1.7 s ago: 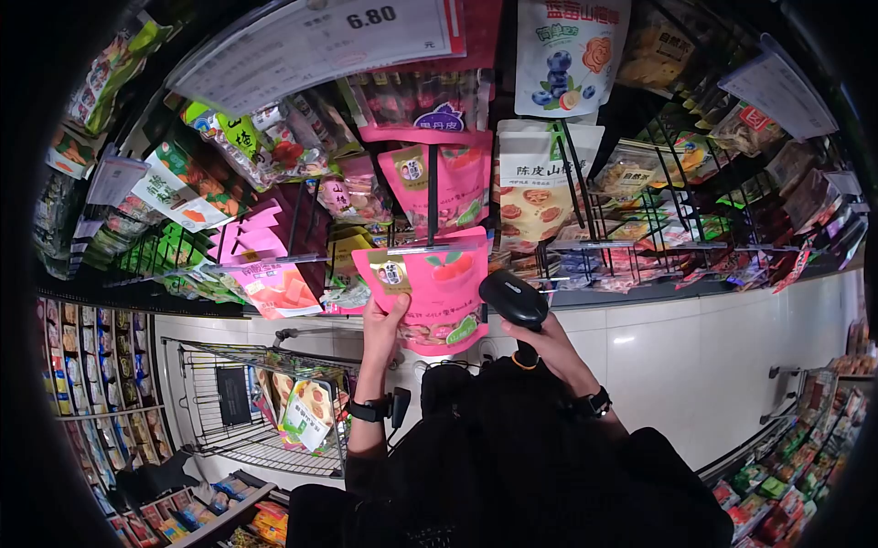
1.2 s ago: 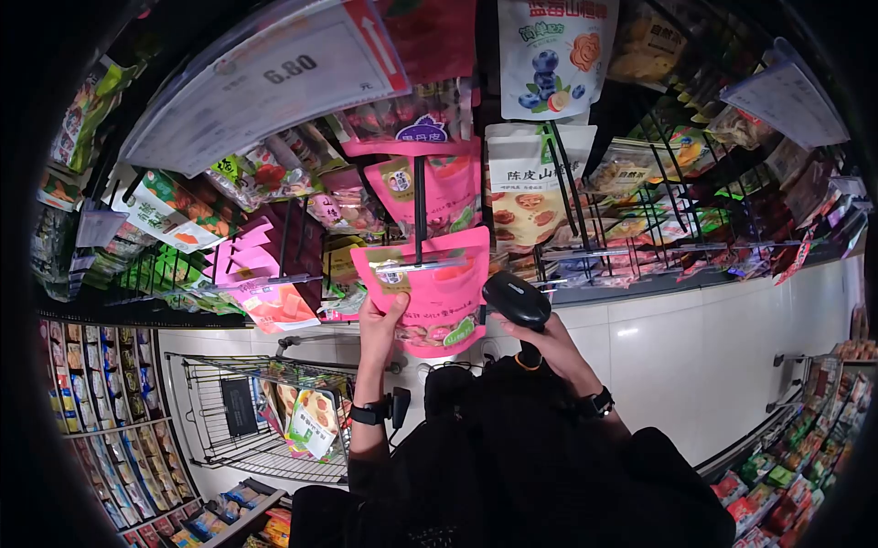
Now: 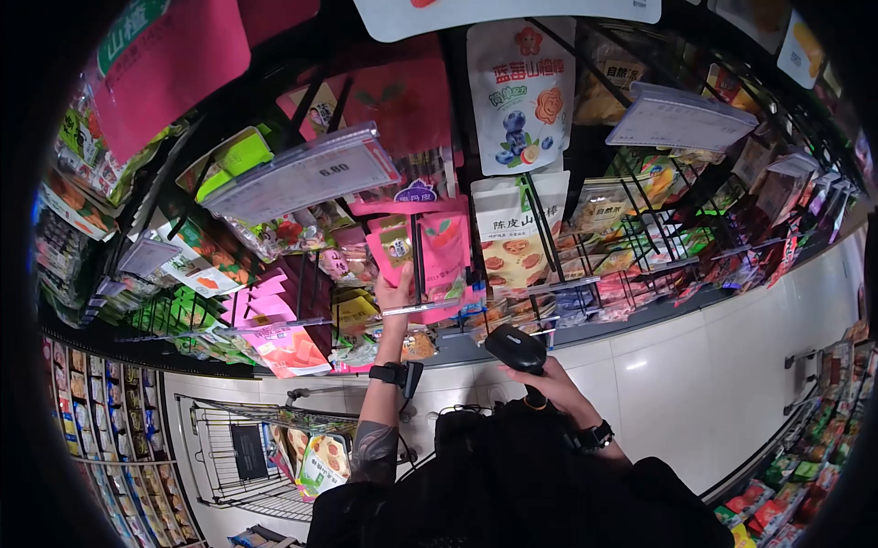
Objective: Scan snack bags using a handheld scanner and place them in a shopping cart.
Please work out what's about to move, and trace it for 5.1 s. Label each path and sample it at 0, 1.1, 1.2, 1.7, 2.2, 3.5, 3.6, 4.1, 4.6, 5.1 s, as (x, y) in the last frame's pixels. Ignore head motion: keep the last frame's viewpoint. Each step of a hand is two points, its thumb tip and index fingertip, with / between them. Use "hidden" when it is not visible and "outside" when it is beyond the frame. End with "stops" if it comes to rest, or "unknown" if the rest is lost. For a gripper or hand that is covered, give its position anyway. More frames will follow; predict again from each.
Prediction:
black handheld barcode scanner: (516, 348) (416, 410) (401, 415) (338, 423) (330, 409) (324, 413) (323, 413) (319, 401) (315, 395) (317, 393)
metal shopping cart: (272, 456) (260, 469) (259, 469) (251, 489) (251, 486) (288, 498) (289, 498) (301, 491) (306, 486) (307, 487)
left hand: (406, 266)/(403, 263) (344, 479)/(345, 481) (354, 489)/(357, 490) (353, 494)/(362, 501) (360, 506)/(365, 511) (358, 503)/(362, 507) (356, 502)/(361, 506) (350, 493)/(355, 498) stops
right hand: (509, 374)/(505, 361) (423, 434)/(427, 423) (412, 437)/(414, 428) (347, 439)/(354, 435) (328, 421)/(337, 409) (326, 422)/(336, 411) (325, 422)/(334, 410) (322, 411)/(330, 400) (320, 406)/(328, 399) (326, 404)/(328, 402)

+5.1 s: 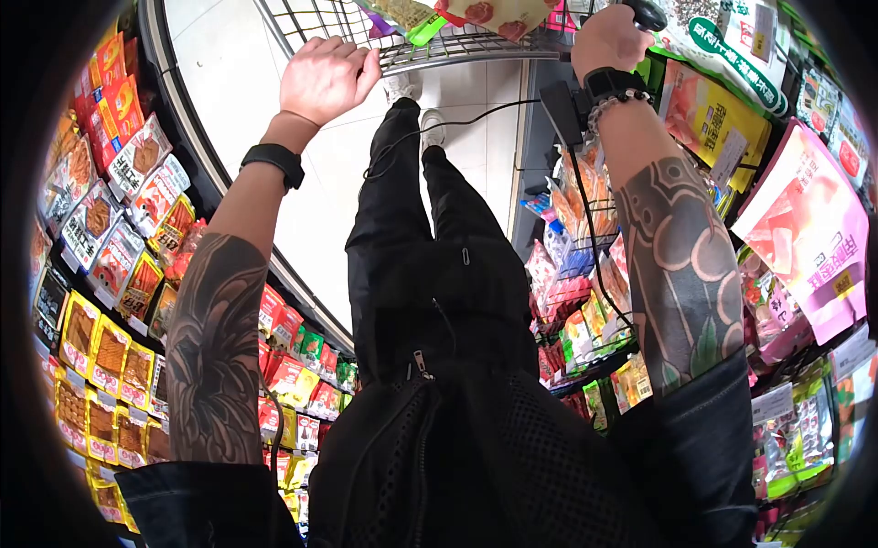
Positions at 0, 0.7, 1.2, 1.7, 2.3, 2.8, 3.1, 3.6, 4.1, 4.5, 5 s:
black handheld barcode scanner: (645, 15) (634, 38) (624, 75) (602, 124) (577, 149) (577, 150) (575, 150) (569, 153) (551, 166) (550, 169) (516, 174)
metal shopping cart: (432, 19) (423, 43) (420, 75) (412, 105) (388, 69) (371, 47) (369, 51) (367, 55) (365, 41) outside outside
left hand: (377, 53)/(357, 65) (371, 85)/(354, 96) (379, 138)/(366, 143) (376, 181)/(365, 188) (355, 203)/(348, 209) (354, 206)/(344, 211) (352, 207)/(342, 211) (345, 209)/(338, 213) (338, 217)/(328, 219) (330, 112)/(322, 137) outside
right hand: (614, 18)/(612, 17) (610, 35)/(619, 44) (589, 84)/(611, 93) (585, 135)/(595, 141) (563, 162)/(566, 164) (561, 164)/(568, 168) (560, 164)/(567, 166) (552, 166)/(563, 169) (534, 181)/(543, 179) (533, 185)/(546, 183) (494, 194)/(512, 194)

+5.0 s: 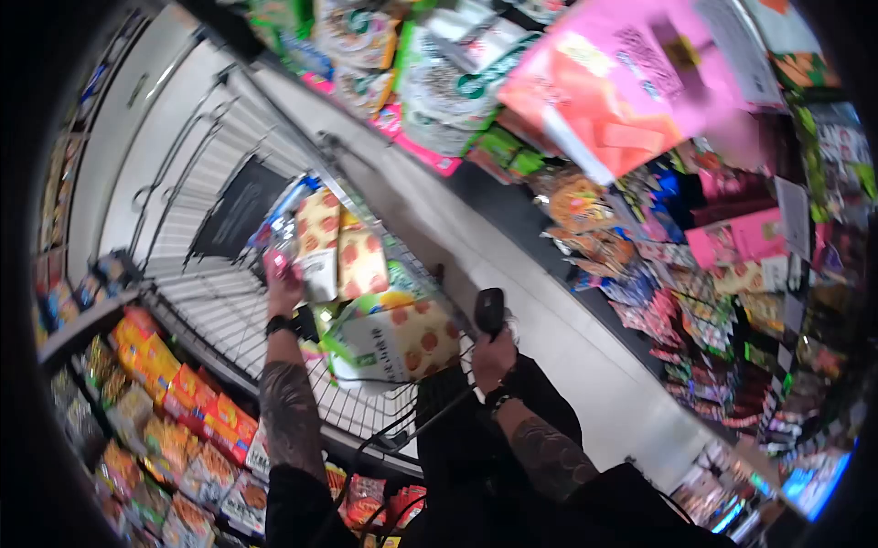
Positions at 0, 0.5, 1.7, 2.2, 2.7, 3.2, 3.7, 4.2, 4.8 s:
black handheld barcode scanner: (490, 311) (492, 309) (665, 353) (730, 490) (734, 454) (681, 434) (695, 413) (685, 391) (673, 397)
metal shopping cart: (309, 274) (291, 271) stops
pink hawthorn snack bag: (279, 256) (280, 247) (765, 497) (761, 512) (745, 479) (723, 389) (750, 339) (755, 328) (763, 321)
left hand: (276, 259)/(285, 258) (288, 275)/(286, 264) outside/(747, 523) (766, 477)/(772, 477) (759, 458)/(762, 432) (734, 377)/(730, 361) (761, 322)/(760, 300) (767, 311)/(764, 285) (774, 309)/(770, 284)
right hand: (487, 335)/(501, 323) (490, 333)/(505, 318) (654, 375)/(653, 366) (722, 504)/(729, 488) (725, 475)/(723, 466) (680, 448)/(685, 435) (696, 432)/(693, 414) (683, 413)/(687, 397) (675, 422)/(676, 404)

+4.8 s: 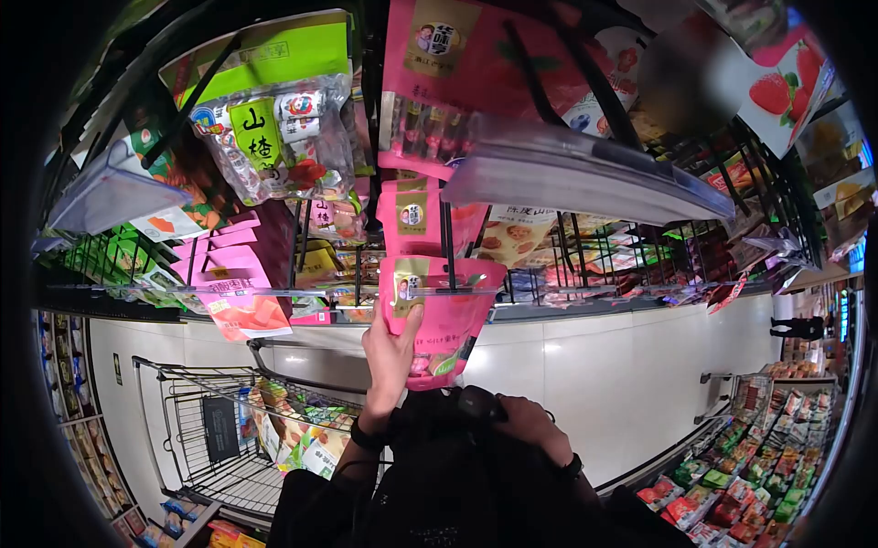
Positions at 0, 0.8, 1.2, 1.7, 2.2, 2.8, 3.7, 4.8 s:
black handheld barcode scanner: (477, 406) (539, 426) (536, 452) (498, 460) (413, 486) (398, 507) (410, 493) (567, 456)
pink hawthorn snack bag: (436, 318) (437, 245) (431, 252) stops
white and cream hawthorn stick bag: hidden hidden hidden (265, 430) (265, 430) (264, 428) (261, 442) (474, 438)
left hand: (417, 310)/(397, 294) (410, 257)/(376, 250) (430, 375)/(407, 361) (361, 484)/(358, 487) (337, 493)/(338, 493) (282, 451)/(274, 447) (250, 455)/(247, 456) (487, 465)/(484, 456)
right hand: (494, 425)/(499, 405) (547, 445)/(554, 430) (548, 465)/(552, 451) (513, 472)/(514, 454) (429, 499)/(425, 476) (407, 526)/(414, 505) (423, 511)/(426, 491) (570, 472)/(570, 455)

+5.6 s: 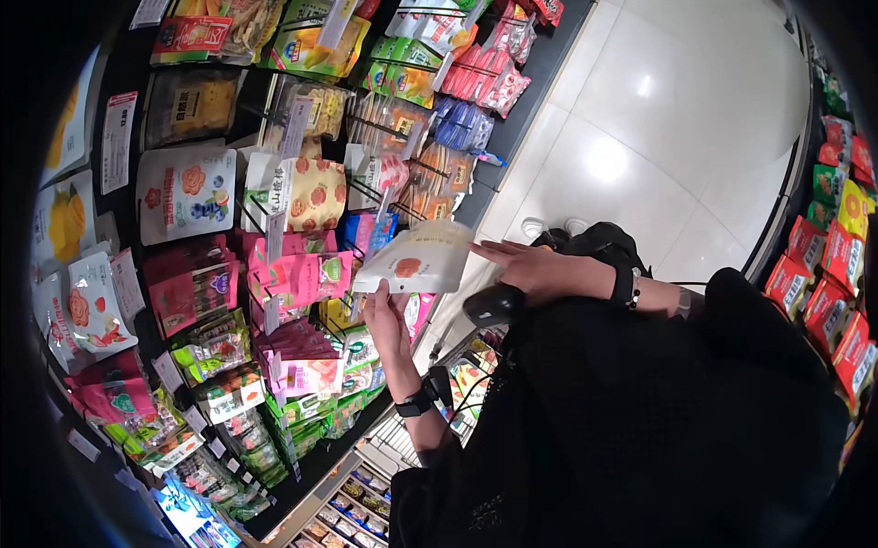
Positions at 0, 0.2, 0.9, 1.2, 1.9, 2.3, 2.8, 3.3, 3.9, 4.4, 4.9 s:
black handheld barcode scanner: (494, 304) (453, 276) (388, 236) (367, 205) (308, 214) (312, 209) (305, 206) (300, 201) (341, 186) (366, 173) (383, 195)
white and cream hawthorn stick bag: (416, 258) (420, 241) (385, 235) (381, 231) (319, 246) (320, 242) (316, 240) (313, 226) (295, 204) (297, 197) (304, 197)
left hand: (380, 282)/(387, 279) (381, 267)/(386, 259) (359, 253)/(362, 246) (338, 240)/(344, 234) (291, 264)/(293, 261) (296, 259)/(297, 258) (288, 255)/(290, 254) (277, 243)/(285, 240) (270, 222)/(256, 259) (297, 186)/(260, 201) (325, 216)/(292, 221)
right hand: (517, 299)/(505, 288) (484, 279)/(467, 263) (404, 259)/(388, 228) (383, 225)/(366, 199) (322, 224)/(308, 212) (325, 218)/(313, 205) (318, 215)/(305, 202) (315, 210)/(299, 197) (356, 193)/(340, 182) (381, 180)/(367, 171) (395, 201)/(388, 194)

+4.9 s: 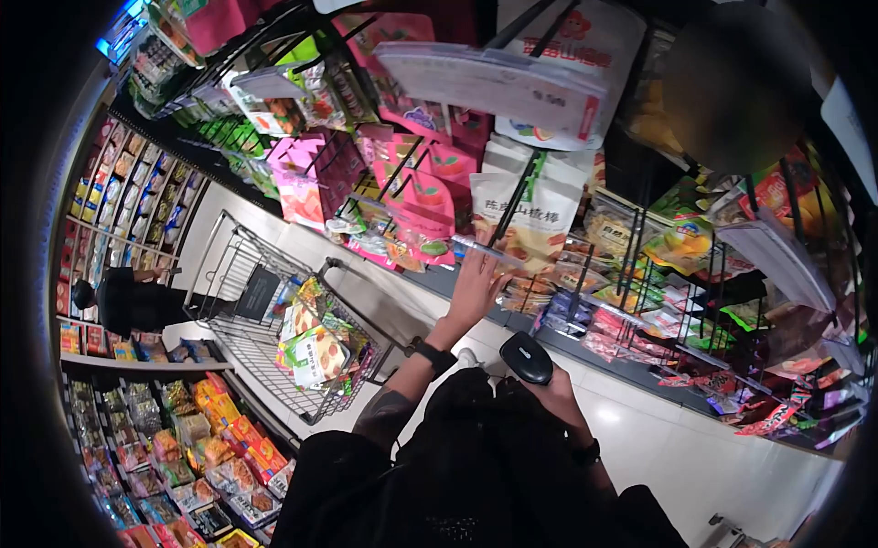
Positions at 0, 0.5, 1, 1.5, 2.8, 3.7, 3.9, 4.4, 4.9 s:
black handheld barcode scanner: (527, 359) (464, 361) (363, 378) (345, 379) (507, 369) (558, 404) (546, 401) (522, 347) (533, 312)
white and cream hawthorn stick bag: (318, 356) (318, 356) (318, 356) (316, 355) (339, 348) (456, 338) (468, 315) (485, 316) (481, 299)
left hand: (506, 276)/(504, 242) (344, 362)/(334, 348) (312, 378)/(313, 379) (318, 369)/(320, 373) (296, 306)/(310, 303) (429, 302)/(431, 309) (427, 303)/(430, 314) (443, 301)/(449, 305) (450, 276)/(459, 272)
right hand: (521, 378)/(526, 361) (463, 380)/(469, 363) (362, 398)/(373, 379) (342, 398)/(354, 382) (500, 397)/(505, 377) (546, 427)/(556, 408) (537, 425)/(544, 402) (516, 376)/(522, 347) (516, 336)/(526, 315)

